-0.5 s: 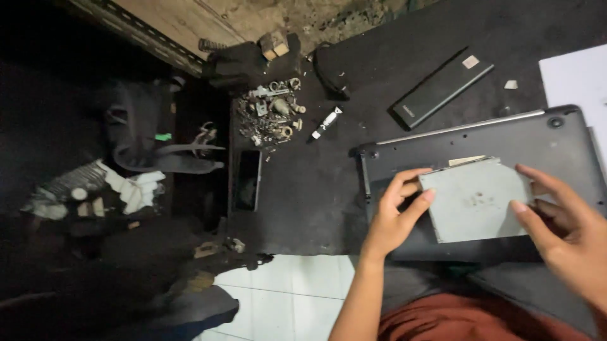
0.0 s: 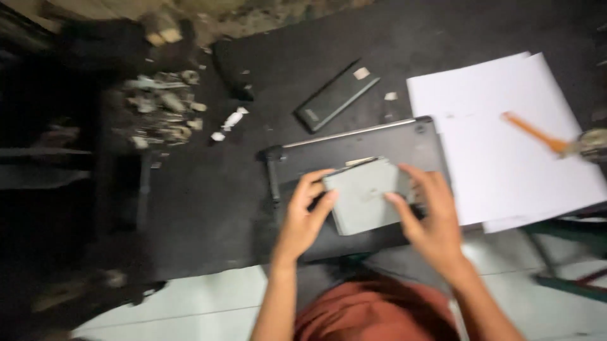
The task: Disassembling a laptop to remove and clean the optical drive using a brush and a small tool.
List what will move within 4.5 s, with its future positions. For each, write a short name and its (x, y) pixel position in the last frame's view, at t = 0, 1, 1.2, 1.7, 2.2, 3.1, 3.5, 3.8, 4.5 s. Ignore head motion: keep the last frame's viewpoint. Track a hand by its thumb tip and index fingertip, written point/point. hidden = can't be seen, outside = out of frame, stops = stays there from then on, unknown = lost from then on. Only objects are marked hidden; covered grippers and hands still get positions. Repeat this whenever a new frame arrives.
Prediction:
left hand: (332, 195)/(330, 171) (332, 193)/(331, 173) (329, 191)/(328, 173) (315, 183)/(324, 169) (313, 185)/(325, 169) (325, 188)/(324, 170) (325, 190)/(324, 176) (334, 198)/(337, 186) (368, 209)/(367, 195)
right hand: (390, 196)/(401, 166) (388, 192)/(396, 168) (390, 189)/(395, 164) (402, 179)/(400, 162) (399, 181)/(397, 165) (388, 183)/(392, 166) (395, 185)/(408, 159) (403, 195)/(411, 182) (398, 199)/(407, 188)

